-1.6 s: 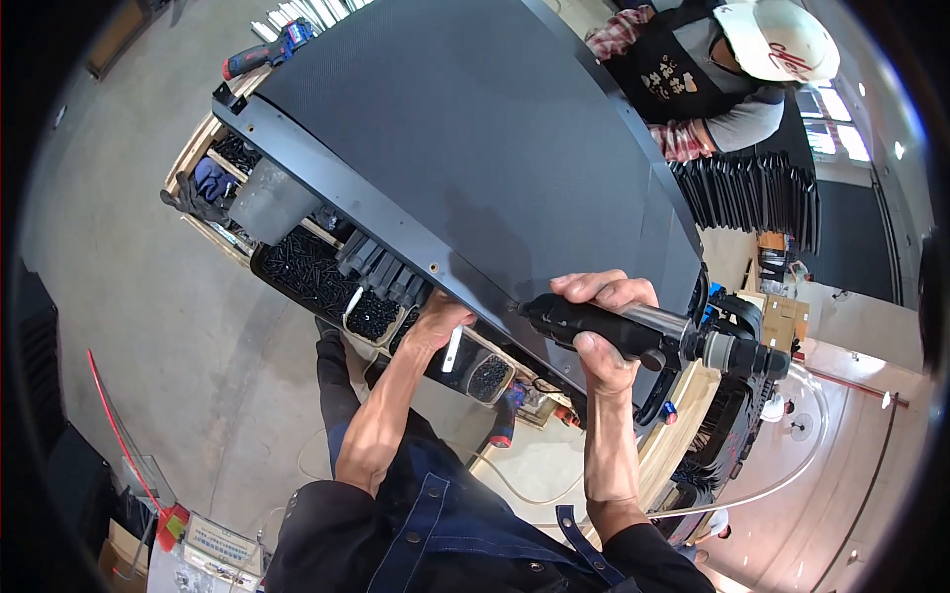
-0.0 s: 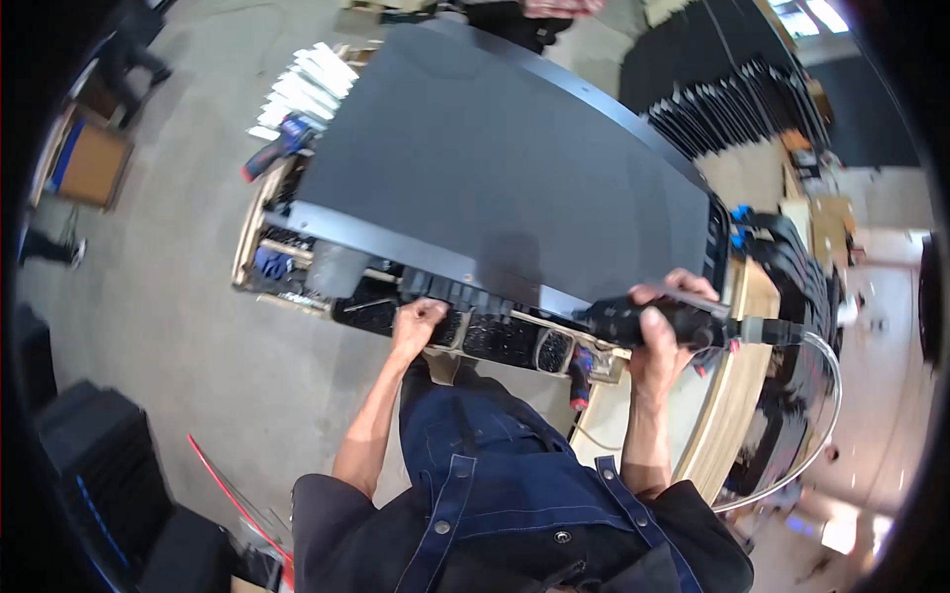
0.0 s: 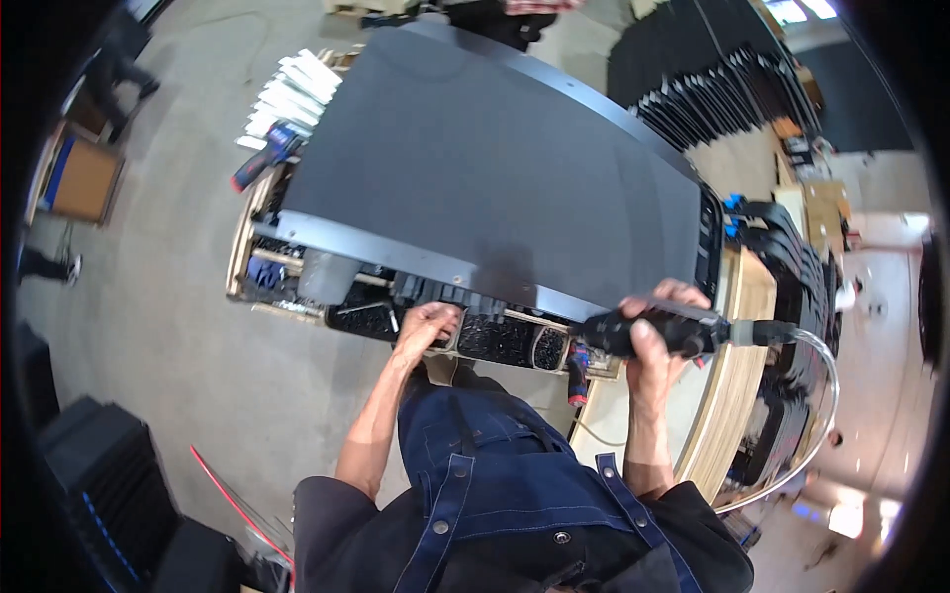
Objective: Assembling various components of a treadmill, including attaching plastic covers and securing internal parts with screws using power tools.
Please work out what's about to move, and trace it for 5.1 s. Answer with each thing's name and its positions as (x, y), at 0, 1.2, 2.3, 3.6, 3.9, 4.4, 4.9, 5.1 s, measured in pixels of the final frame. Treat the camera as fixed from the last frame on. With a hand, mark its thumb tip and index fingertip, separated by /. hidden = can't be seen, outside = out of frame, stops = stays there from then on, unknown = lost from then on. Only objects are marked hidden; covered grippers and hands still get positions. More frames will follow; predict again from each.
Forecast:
black pneumatic screwdriver: (671, 331) (658, 380) (659, 371) (659, 371) (659, 371) hidden hidden hidden
orange pneumatic screwdriver: hidden (624, 367) (657, 395) (699, 457) (697, 453) (683, 421) (699, 410) (710, 407)
handful of small black screws: hidden hidden hidden (488, 341) (497, 339) (508, 348) (583, 386) (605, 388)
left hand: (448, 306)/(450, 306) (468, 391)/(468, 395) (478, 341)/(468, 327) (492, 325)/(493, 330) (503, 332)/(507, 329) (512, 348)/(516, 337) (581, 378)/(586, 378) (604, 382)/(608, 380)
right hand: (638, 323)/(673, 295) (647, 376)/(654, 376) (652, 390)/(652, 390) (724, 456)/(717, 440) (718, 450)/(710, 433) (697, 416)/(694, 389) (708, 404)/(705, 382) (717, 401)/(715, 382)

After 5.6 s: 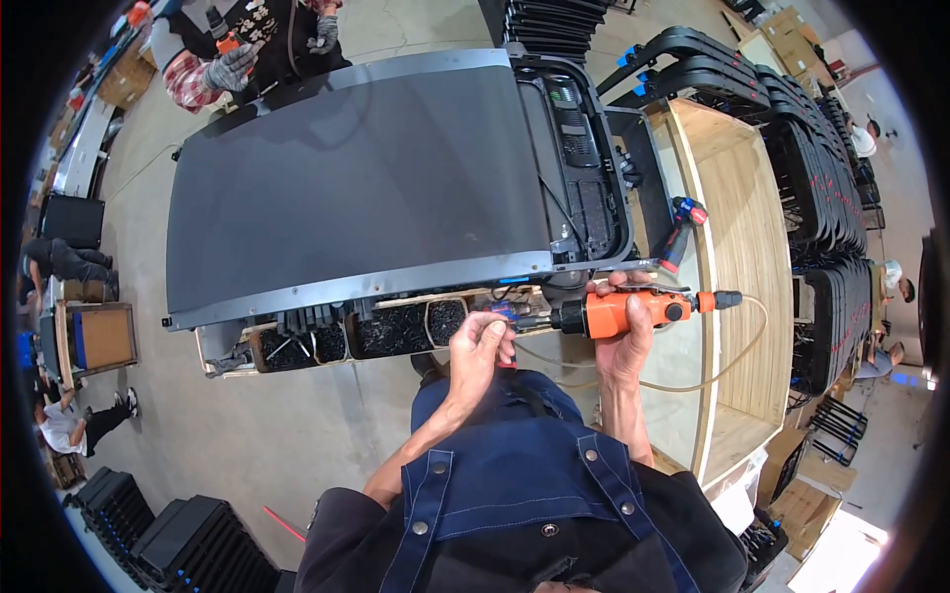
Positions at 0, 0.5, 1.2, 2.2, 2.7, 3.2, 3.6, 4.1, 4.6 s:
orange pneumatic screwdriver: (626, 313) (617, 258) (593, 218) (588, 225) (594, 281) (522, 299) (502, 312) (465, 313) (387, 261)
handful of small black screws: (499, 326) (540, 287) (498, 342) (496, 330) (467, 331) (418, 328) (404, 328) (400, 322) (400, 320)
left hand: (502, 323)/(506, 322) (533, 263)/(545, 276) (499, 326)/(510, 335) (485, 322)/(494, 318) (455, 327)/(469, 322) (408, 325)/(420, 318) (394, 322)/(409, 317) (393, 312)/(406, 317) (390, 311)/(411, 306)
right hand: (632, 303)/(637, 275) (575, 259)/(597, 222) (549, 235)/(560, 202) (549, 240)/(555, 209) (590, 275)/(592, 238) (520, 284)/(534, 250) (500, 296)/(524, 264) (453, 298)/(484, 264) (356, 267)/(370, 232)

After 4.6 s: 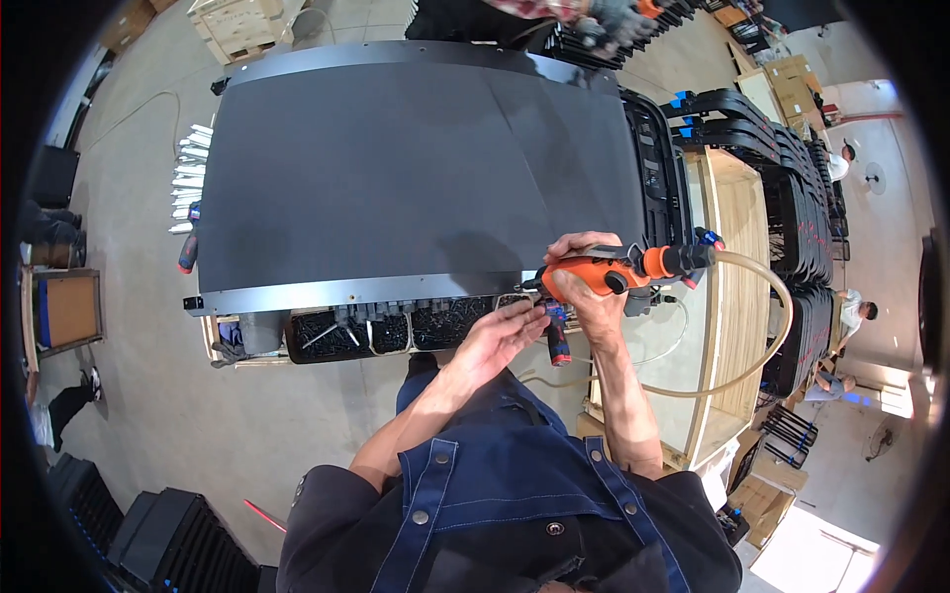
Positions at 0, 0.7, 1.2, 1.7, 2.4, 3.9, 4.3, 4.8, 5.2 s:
orange pneumatic screwdriver: (601, 274) (602, 271) (604, 284) (584, 288) (413, 286) (354, 265) (338, 274) (332, 280) (306, 298)
handful of small black screws: (522, 317) (485, 337) (472, 346) (461, 351) hidden (357, 364) (354, 355) (327, 363) (299, 352)
left hand: (517, 309)/(532, 305) (489, 327)/(498, 323) (480, 348)/(483, 341) (467, 354)/(469, 339) (366, 306)/(367, 287) (350, 354)/(365, 356) (344, 352)/(353, 338) (306, 363)/(318, 351) (282, 355)/(295, 341)
right hand: (558, 272)/(580, 243) (572, 271)/(587, 237) (600, 276)/(595, 245) (585, 278)/(579, 247) (375, 290)/(395, 245) (321, 300)/(313, 267) (316, 307)/(301, 277) (304, 312)/(284, 274) (291, 299)/(287, 246)

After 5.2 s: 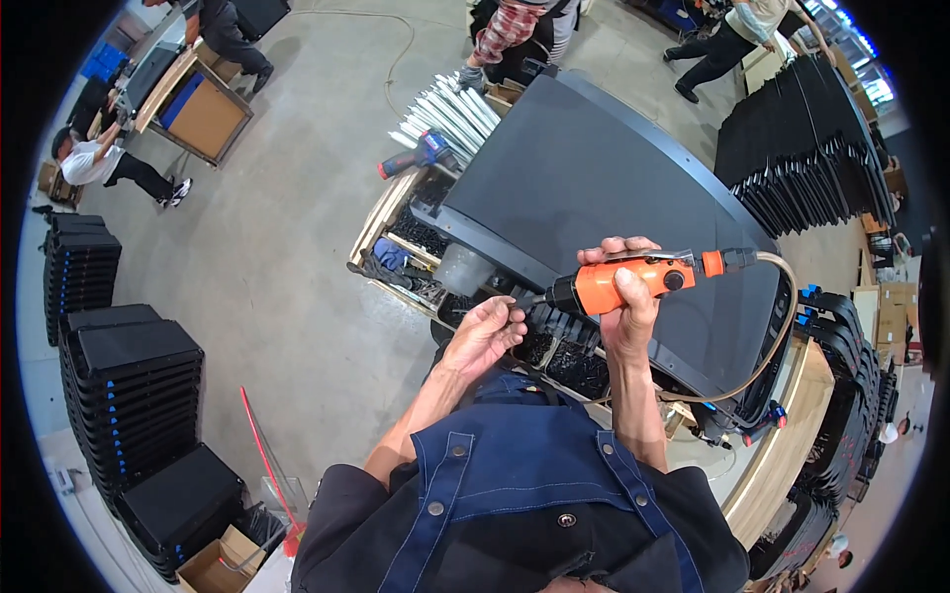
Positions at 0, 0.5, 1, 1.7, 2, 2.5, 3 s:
orange pneumatic screwdriver: (626, 282) (535, 216) (463, 191) (488, 178) (497, 205) (464, 208) (470, 201)
handful of small black screws: (512, 311) (471, 257) (475, 274) (443, 274) (466, 250) hidden hidden
left hand: (498, 304)/(511, 301) (463, 243)/(473, 251) (467, 265)/(486, 260) (437, 266)/(456, 275) (461, 243)/(481, 251) (469, 262)/(488, 279) (477, 270)/(493, 287)
right hand: (623, 276)/(630, 241) (511, 209)/(538, 181) (429, 208)/(433, 176) (474, 188)/(496, 152) (477, 210)/(502, 180) (433, 224)/(439, 195) (436, 217)/(446, 190)

